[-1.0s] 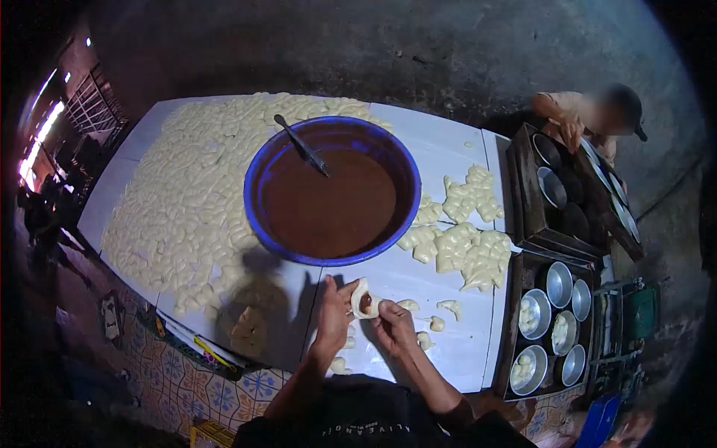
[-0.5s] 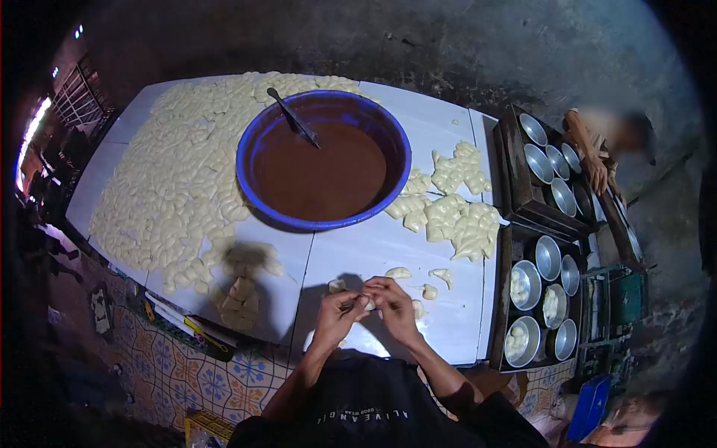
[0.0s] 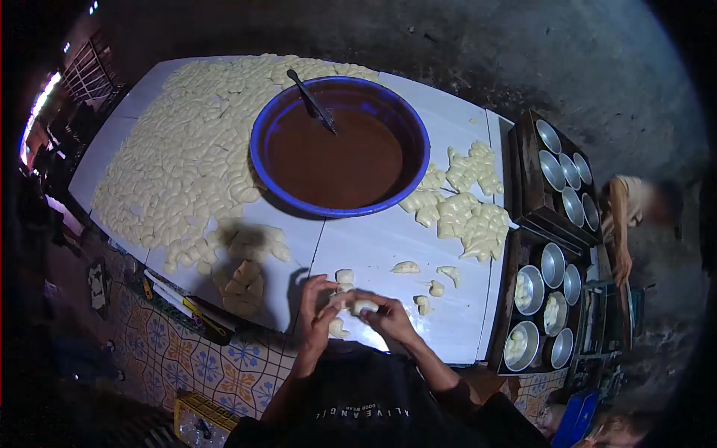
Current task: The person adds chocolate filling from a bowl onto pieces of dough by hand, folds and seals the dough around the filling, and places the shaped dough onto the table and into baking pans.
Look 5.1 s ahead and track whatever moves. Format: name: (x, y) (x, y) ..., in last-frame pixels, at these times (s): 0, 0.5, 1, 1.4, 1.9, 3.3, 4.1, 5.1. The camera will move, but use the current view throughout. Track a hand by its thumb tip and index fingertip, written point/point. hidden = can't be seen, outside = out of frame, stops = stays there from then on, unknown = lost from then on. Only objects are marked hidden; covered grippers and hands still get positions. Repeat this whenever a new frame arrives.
oblong pale dough piece: (406, 268) (399, 268) (385, 287) (403, 226) (368, 216) (360, 277) hidden (364, 272)
small pale dough piece: (422, 304) (422, 304) (422, 304) (422, 304) (422, 304) (422, 304) (379, 284) (374, 235)
left hand: (338, 301)/(325, 273) (336, 281)/(336, 271) (384, 288)/(381, 283) (343, 200)/(394, 204) (371, 180)/(369, 204) (313, 280)/(307, 271) (387, 288)/(385, 279) (363, 184)/(383, 210)
right hand: (363, 308)/(358, 291) (396, 270)/(401, 260) (398, 272)/(384, 273) (417, 266)/(403, 234) (403, 257)/(399, 239) (376, 285)/(377, 265) (393, 278)/(391, 266) (399, 255)/(390, 242)

